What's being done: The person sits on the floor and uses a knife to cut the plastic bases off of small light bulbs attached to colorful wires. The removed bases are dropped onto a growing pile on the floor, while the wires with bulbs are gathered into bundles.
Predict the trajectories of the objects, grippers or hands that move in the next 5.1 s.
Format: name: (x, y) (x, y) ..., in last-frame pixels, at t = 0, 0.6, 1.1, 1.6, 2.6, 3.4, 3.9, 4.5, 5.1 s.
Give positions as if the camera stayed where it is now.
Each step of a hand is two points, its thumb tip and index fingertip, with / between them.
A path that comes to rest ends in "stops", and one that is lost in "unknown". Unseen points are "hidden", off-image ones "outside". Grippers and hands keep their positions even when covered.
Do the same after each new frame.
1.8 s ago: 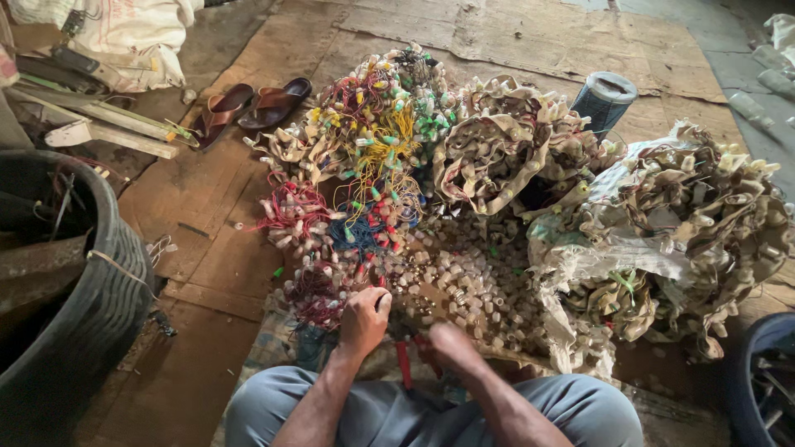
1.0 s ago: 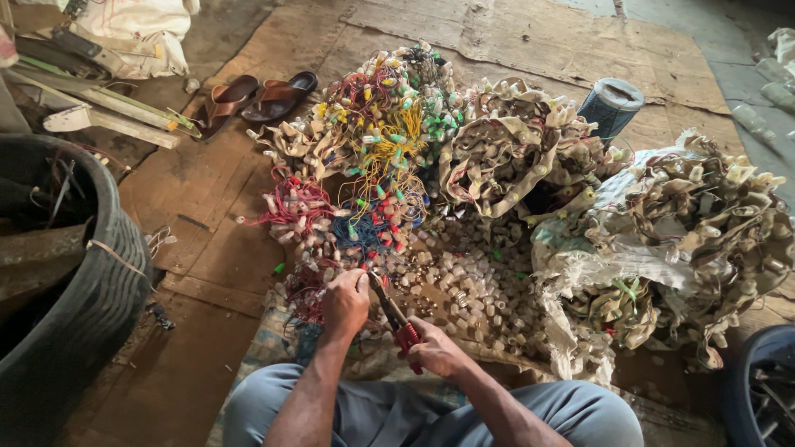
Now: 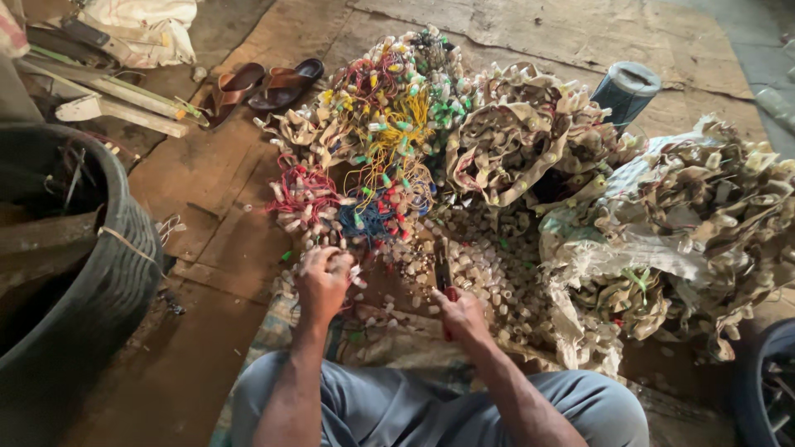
red-handled pliers: (445, 283) (452, 290) hidden hidden (408, 325) stops
red wire bundle with white bulbs: (325, 273) (343, 257) (392, 311) (422, 294) (375, 291) (365, 297) (355, 296) (362, 298) (355, 304)
left hand: (348, 260)/(336, 249) (304, 258)/(300, 245) (353, 270)/(361, 252) (402, 293)/(405, 277) (352, 287)/(346, 278) (411, 302)/(408, 301) (402, 297)/(402, 296) (388, 281)/(387, 277) (408, 305)/(409, 291)
right hand: (435, 291)/(436, 299) (453, 314)/(451, 315) (445, 288)/(419, 278) (457, 324)/(449, 263) (447, 294)/(456, 273) (423, 286)/(421, 297) (420, 294)/(417, 287) (442, 290)/(442, 273) (416, 293)/(413, 300)

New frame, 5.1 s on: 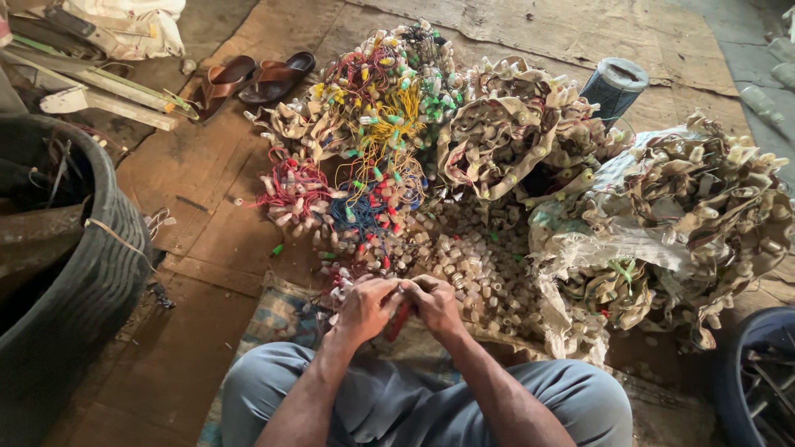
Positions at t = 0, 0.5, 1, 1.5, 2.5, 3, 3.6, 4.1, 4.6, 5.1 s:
red-handled pliers: (397, 319) (397, 319) (400, 320) (431, 278) (391, 300) (393, 300) (426, 284) (418, 303) (420, 331) (420, 331)
red wire bundle with white bulbs: (345, 293) (349, 286) (348, 288) (358, 285) (351, 291) (356, 292) (361, 287) (353, 281) (344, 279) (346, 284)
left hand: (397, 293)/(398, 279) (394, 289)/(394, 283) (382, 278)/(382, 271) (368, 266)/(369, 258) (359, 261)/(359, 256) (360, 262)/(360, 258) (350, 259)/(352, 255) (378, 284)/(361, 252) (389, 303)/(396, 274) (387, 300)/(396, 283)
right hand: (405, 282)/(402, 289) (411, 279)/(406, 274) (399, 316)/(404, 328) (423, 287)/(423, 295) (397, 330)/(395, 324) (394, 319)/(406, 313) (416, 296)/(417, 306) (422, 314)/(432, 296) (404, 286)/(402, 285) (410, 284)/(410, 277)

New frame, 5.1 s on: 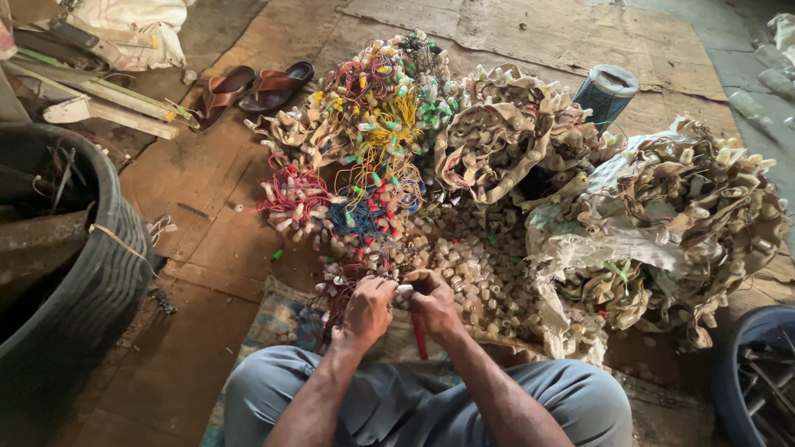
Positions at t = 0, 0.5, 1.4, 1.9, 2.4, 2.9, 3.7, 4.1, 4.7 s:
red-handled pliers: (420, 333) (420, 333) (420, 333) (420, 333) (417, 304) (394, 304) (392, 296) (428, 290) (431, 330)
red wire bundle with white bulbs: (344, 288) (344, 287) (345, 285) (344, 285) (344, 277) (339, 278) (341, 275) (350, 275) (311, 254)
left hand: (385, 303)/(393, 286) (386, 306)/(395, 288) (398, 295)/(399, 278) (394, 288)/(392, 287) (381, 278)/(379, 279) (361, 265)/(359, 265) (365, 266)/(363, 263) (377, 293)/(355, 272) (248, 274)/(261, 266)
right hand: (408, 287)/(408, 280) (405, 286)/(403, 284) (407, 285)/(402, 284) (414, 286)/(412, 281) (419, 315)/(419, 312) (412, 340)/(400, 324) (393, 314)/(398, 322) (421, 298)/(420, 306) (406, 295)/(414, 277)

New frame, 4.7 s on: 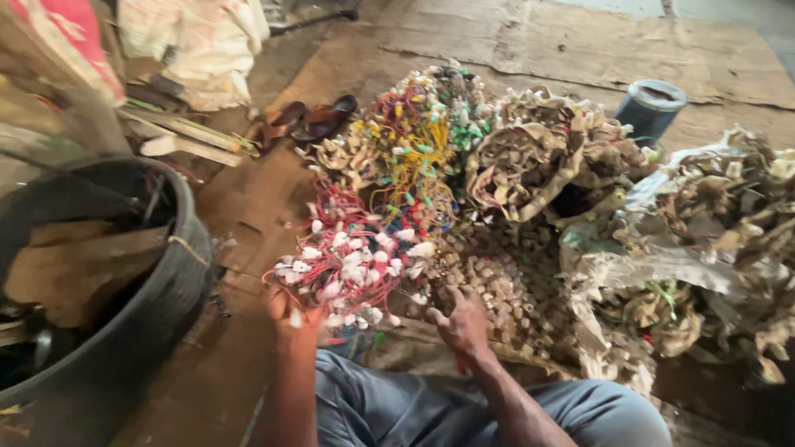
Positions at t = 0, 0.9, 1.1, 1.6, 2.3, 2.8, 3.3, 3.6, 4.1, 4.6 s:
red-handled pliers: (457, 341) hidden hidden hidden (452, 310) stops
red wire bundle with white bulbs: (348, 267) (327, 325) (195, 401) outside stops
small green bulb: hidden hidden hidden (374, 316) (374, 316) (374, 316) (374, 316) (378, 311) (348, 312) (308, 313)
left hand: (288, 282)/(300, 275) (286, 349)/(293, 332) outside outside outside outside/(249, 445) (257, 434)/(250, 429) (305, 349)/(303, 341) (382, 306)/(384, 304) (320, 327)/(320, 319)
right hand: (433, 306)/(443, 290) (432, 343)/(409, 307) (440, 290)/(425, 271) (409, 293)/(401, 279) (449, 300)/(449, 300) (409, 378)/(398, 366) (400, 349)/(382, 321) (394, 319)/(393, 307) (410, 314)/(404, 298) (439, 269)/(438, 261)

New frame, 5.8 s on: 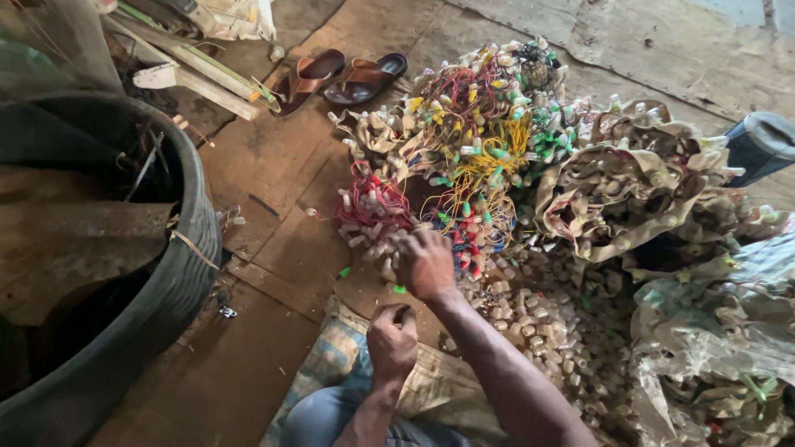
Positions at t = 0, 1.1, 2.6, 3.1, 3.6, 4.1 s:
blue wire bundle with red bulbs: (457, 238) (483, 291) (459, 237) (513, 209) (474, 337) (495, 371)
left hand: (407, 312)/(405, 309) (430, 360)/(427, 348) (383, 296)/(376, 287) (398, 301)/(392, 294) (447, 345)/(454, 331) (460, 366)/(472, 355)
right hand: (405, 253)/(406, 246) (402, 421)/(386, 431) (431, 225)/(427, 200) (553, 242)/(546, 229) (444, 443)/(435, 431) (489, 393)/(503, 333)

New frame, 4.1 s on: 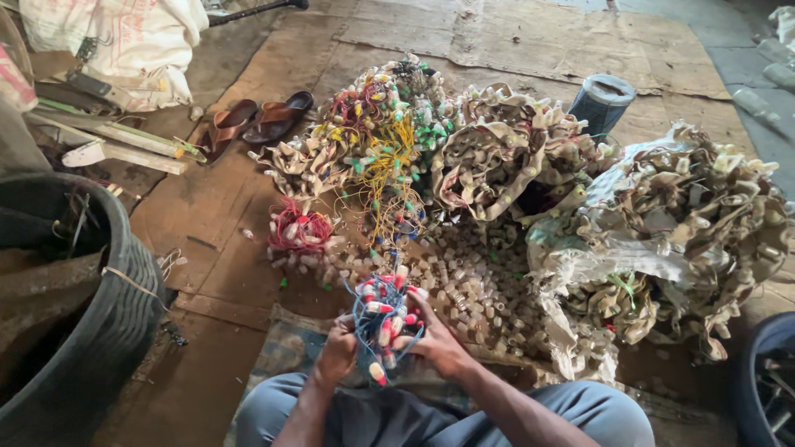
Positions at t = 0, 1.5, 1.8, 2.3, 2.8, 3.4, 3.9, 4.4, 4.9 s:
red wire bundle with translucent caps: (301, 233) (298, 268) (303, 272) (337, 292) (322, 295) (320, 278) (341, 282) (346, 290) (369, 306)
blue wire bundle with red bulbs: (385, 317) (397, 324) (403, 335) (406, 352) (401, 345) (364, 168) (288, 235) stops
left hand: (377, 331)/(385, 318) (287, 302)/(292, 300) (292, 312)/(301, 314) (288, 299)/(294, 292) (381, 343)/(389, 342) (339, 301)/(327, 291) (316, 297)/(320, 283) (362, 336)/(357, 317) (342, 318)/(348, 308)
right hand: (400, 344)/(410, 295) (429, 314)/(425, 302) (452, 365)/(439, 344) (445, 358)/(434, 344) (406, 363)/(396, 350) (382, 181)/(385, 158) (381, 289)/(378, 270) (395, 323)/(384, 290) (442, 365)/(435, 353)

